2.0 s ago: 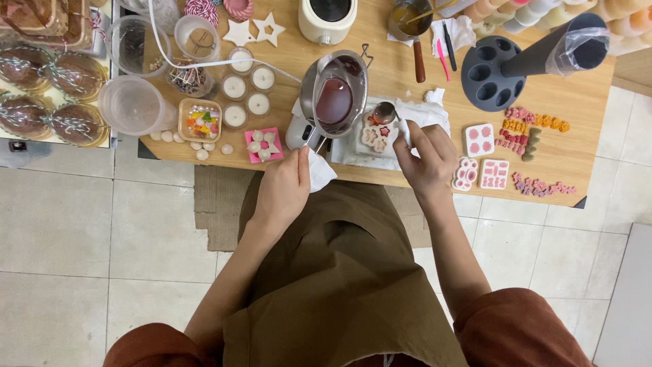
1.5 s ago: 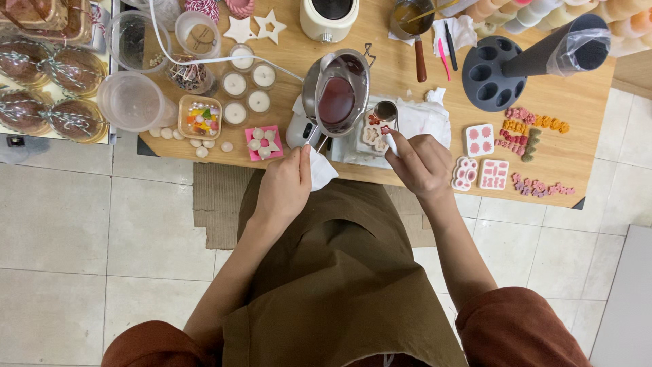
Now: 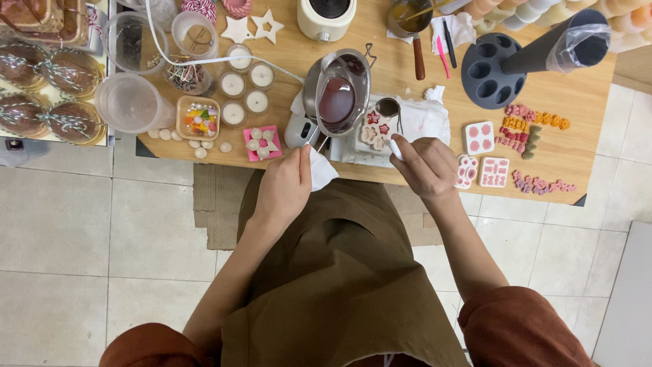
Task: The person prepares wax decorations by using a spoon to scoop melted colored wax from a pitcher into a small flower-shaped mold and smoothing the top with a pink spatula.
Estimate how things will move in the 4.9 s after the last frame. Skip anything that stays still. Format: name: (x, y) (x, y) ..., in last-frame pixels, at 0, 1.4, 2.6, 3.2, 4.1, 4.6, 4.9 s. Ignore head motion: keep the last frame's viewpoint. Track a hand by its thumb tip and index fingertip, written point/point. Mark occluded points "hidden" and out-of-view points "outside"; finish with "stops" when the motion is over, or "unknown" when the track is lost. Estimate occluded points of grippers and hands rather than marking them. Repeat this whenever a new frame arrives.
steel wax melting pitcher: (336, 92) (346, 96) (339, 96) (344, 97) (353, 103) (339, 94) (335, 92)
small metal spoon: (390, 110) (376, 113) (380, 128) (377, 105) (364, 107) (379, 124) (383, 126)
small crumpled white tissue: (396, 149) (423, 112) (385, 160) (416, 114) (401, 107) (415, 131) (407, 140)
left hand: (308, 149)/(303, 167) (315, 154)/(311, 163) (309, 151)/(303, 167) (313, 154)/(308, 168) (318, 159)/(313, 171) (308, 148)/(301, 165) (305, 148)/(298, 165)
right hand: (397, 146)/(399, 136) (420, 112)/(423, 107) (391, 156)/(388, 149) (414, 115)/(418, 108) (401, 109)/(403, 100) (413, 130)/(416, 126) (407, 138)/(411, 132)

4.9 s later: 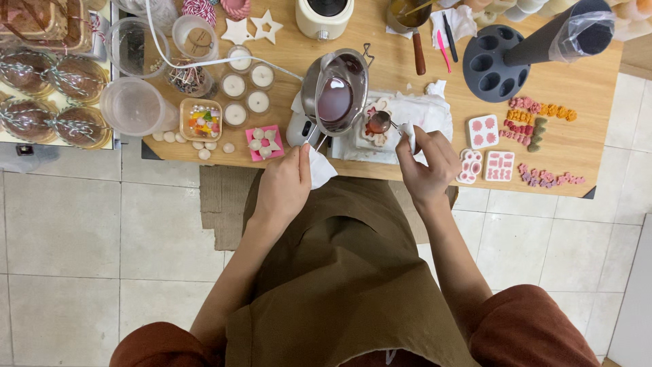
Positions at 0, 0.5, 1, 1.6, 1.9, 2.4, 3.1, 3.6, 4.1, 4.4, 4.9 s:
steel wax melting pitcher: (335, 92) (335, 93) (336, 93) (358, 96) (365, 97) (364, 96) (351, 96) stops
small metal spoon: (384, 122) (385, 121) (386, 120) (377, 95) (378, 97) (378, 101) (393, 132) (396, 131) (394, 131) (395, 131) (394, 111)
large white tissue: (320, 169) (320, 169) (321, 169) (334, 174) (338, 176) (337, 176) (330, 173) stops
small crumpled white tissue: (409, 136) (401, 143) (419, 131) (408, 100) (405, 104) (416, 101) (431, 137) (420, 147) (408, 156) (413, 154) (446, 116)
left hand: (307, 148)/(302, 165) (307, 148)/(303, 165) (307, 148)/(303, 166) (322, 153)/(317, 167) (327, 154)/(320, 167) (326, 153)/(319, 167) (318, 151)/(313, 166) stops
right hand: (409, 134)/(412, 127) (402, 141)/(405, 133) (418, 130)/(420, 125) (409, 101)/(412, 96) (403, 107)/(408, 99) (416, 102)/(417, 102) (429, 136)/(430, 136) (422, 144)/(426, 141) (410, 154)/(413, 147) (413, 149)/(417, 144) (444, 116)/(444, 112)

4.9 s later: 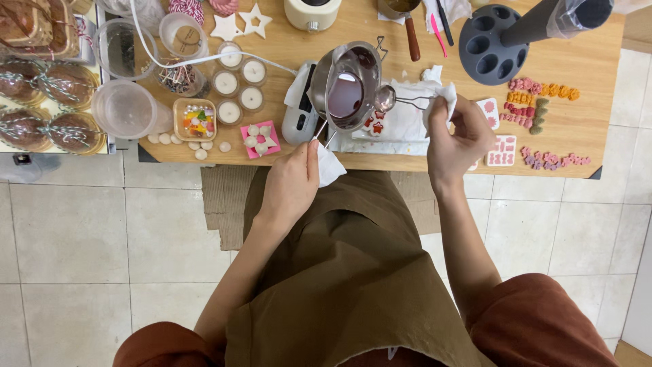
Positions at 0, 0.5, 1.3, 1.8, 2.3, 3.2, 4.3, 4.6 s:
steel wax melting pitcher: (346, 87) (355, 89) (351, 90) (327, 82) (327, 83) (328, 82) (328, 83) (335, 85)
small metal spoon: (390, 99) (370, 85) (368, 88) (388, 85) (388, 84) (388, 84) (389, 83) (384, 79)
large white tissue: (329, 167) (333, 170) (331, 169) (314, 163) (315, 163) (316, 163) (317, 163) (322, 165)
small crumpled white tissue: (444, 100) (397, 91) (413, 84) (426, 83) (412, 93) (405, 99) (421, 93) (436, 82)
left hand: (316, 144)/(313, 158) (321, 147)/(317, 160) (318, 148)/(314, 162) (299, 141)/(296, 160) (300, 141)/(297, 162) (302, 141)/(297, 161) (302, 142)/(298, 162) (308, 143)/(304, 161)
right hand: (442, 100)/(442, 96) (396, 93)/(402, 86) (412, 82)/(412, 80) (423, 86)/(424, 82) (413, 94)/(415, 90) (406, 98)/(409, 94) (421, 93)/(422, 88) (433, 81)/(432, 82)

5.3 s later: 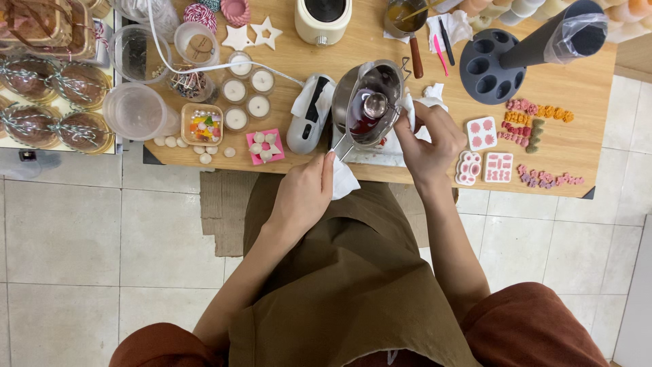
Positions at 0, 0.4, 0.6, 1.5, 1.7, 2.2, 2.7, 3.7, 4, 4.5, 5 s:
steel wax melting pitcher: (368, 102) (368, 103) (366, 103) (343, 96) (342, 97) (343, 97) (344, 97) (342, 98) (343, 100) (348, 90) (340, 70)
small metal spoon: (379, 105) (376, 108) (377, 107) (401, 107) (402, 107) (404, 105) (403, 105) (404, 106) (402, 103) (333, 108) outside
large white tissue: (343, 179) (344, 180) (342, 180) (327, 172) (327, 172) (328, 172) (328, 172) (328, 173) (326, 174) (323, 173) (315, 149)
small crumpled white tissue: (409, 108) (409, 107) (412, 104) (433, 111) (430, 113) (426, 114) (423, 115) (422, 116) (444, 106) (372, 111) (373, 131)
left hand: (332, 157)/(326, 173) (332, 157)/(325, 174) (331, 158)/(324, 174) (314, 151)/(309, 168) (314, 151)/(310, 167) (315, 151)/(309, 169) (315, 151)/(309, 169) (315, 151)/(310, 170) (314, 152)/(311, 169) (310, 146)/(308, 165) (302, 119)/(307, 144)
right hand: (404, 110)/(411, 109) (407, 109)/(412, 109) (412, 107)/(416, 109) (430, 112)/(432, 109) (428, 114)/(431, 110) (425, 116)/(428, 113) (423, 117)/(426, 114) (422, 118)/(424, 115) (440, 106)/(440, 104) (368, 113)/(368, 108) (365, 123)/(408, 86)

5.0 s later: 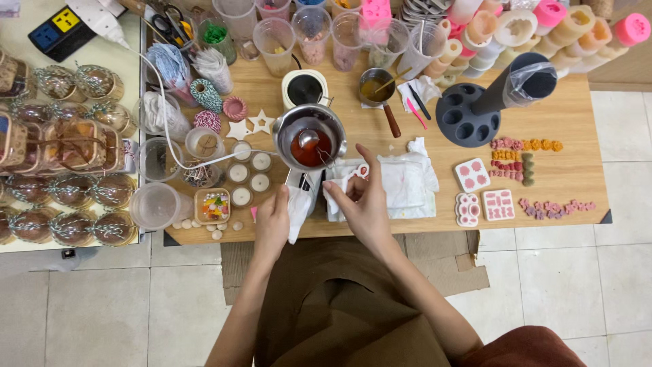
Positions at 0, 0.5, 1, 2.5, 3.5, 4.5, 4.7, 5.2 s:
steel wax melting pitcher: (310, 139) (296, 78) (301, 75) (302, 88) stops
large white tissue: (298, 209) (279, 140) (279, 136) (282, 185) (318, 197) (367, 186) (374, 179) (352, 182)
small crumpled white tissue: (338, 189) (444, 179) (449, 168) (443, 161) hidden hidden hidden hidden
left hand: (282, 187)/(292, 205) (270, 115)/(279, 138) (273, 113)/(284, 131) (278, 164)/(287, 170) (327, 186)/(321, 179) (380, 188)/(373, 177) (385, 184)/(375, 172) (376, 184)/(370, 178)
right hand: (329, 184)/(361, 146) (445, 173)/(467, 156) (446, 165)/(466, 150) (434, 163)/(462, 161) (415, 121)/(414, 116) (383, 197)/(385, 178) (391, 192)/(391, 157) (410, 178)/(409, 169)

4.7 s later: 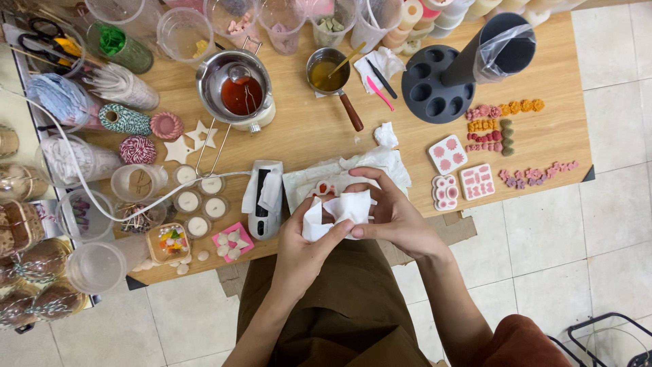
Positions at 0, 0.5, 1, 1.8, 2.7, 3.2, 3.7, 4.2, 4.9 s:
pink spatula: (379, 93) (379, 93) (379, 93) (377, 70) (355, 215) (362, 232) (338, 295) (349, 278) (357, 211)
large white tissue: (334, 215) (308, 220) (274, 218) (276, 214) (267, 247) (300, 257) (336, 243) (341, 245) (296, 248)
torn piece of white tissue: hidden (368, 196) (386, 108) (378, 105) (385, 198) (390, 204) (364, 236) (372, 246) (378, 189)
left hand: (346, 223)/(336, 200) (338, 219)/(331, 209) (300, 211)/(295, 204) (300, 205)/(296, 201) (287, 240)/(282, 237) (325, 255)/(313, 246) (355, 236)/(356, 227) (365, 242)/(363, 232) (311, 243)/(305, 230)
right hand: (354, 233)/(352, 182) (382, 191)/(381, 179) (387, 109)/(397, 86) (386, 101)/(390, 96) (389, 188)/(389, 187) (397, 190)/(392, 192) (377, 226)/(363, 222) (382, 239)/(372, 239) (383, 189)/(384, 185)

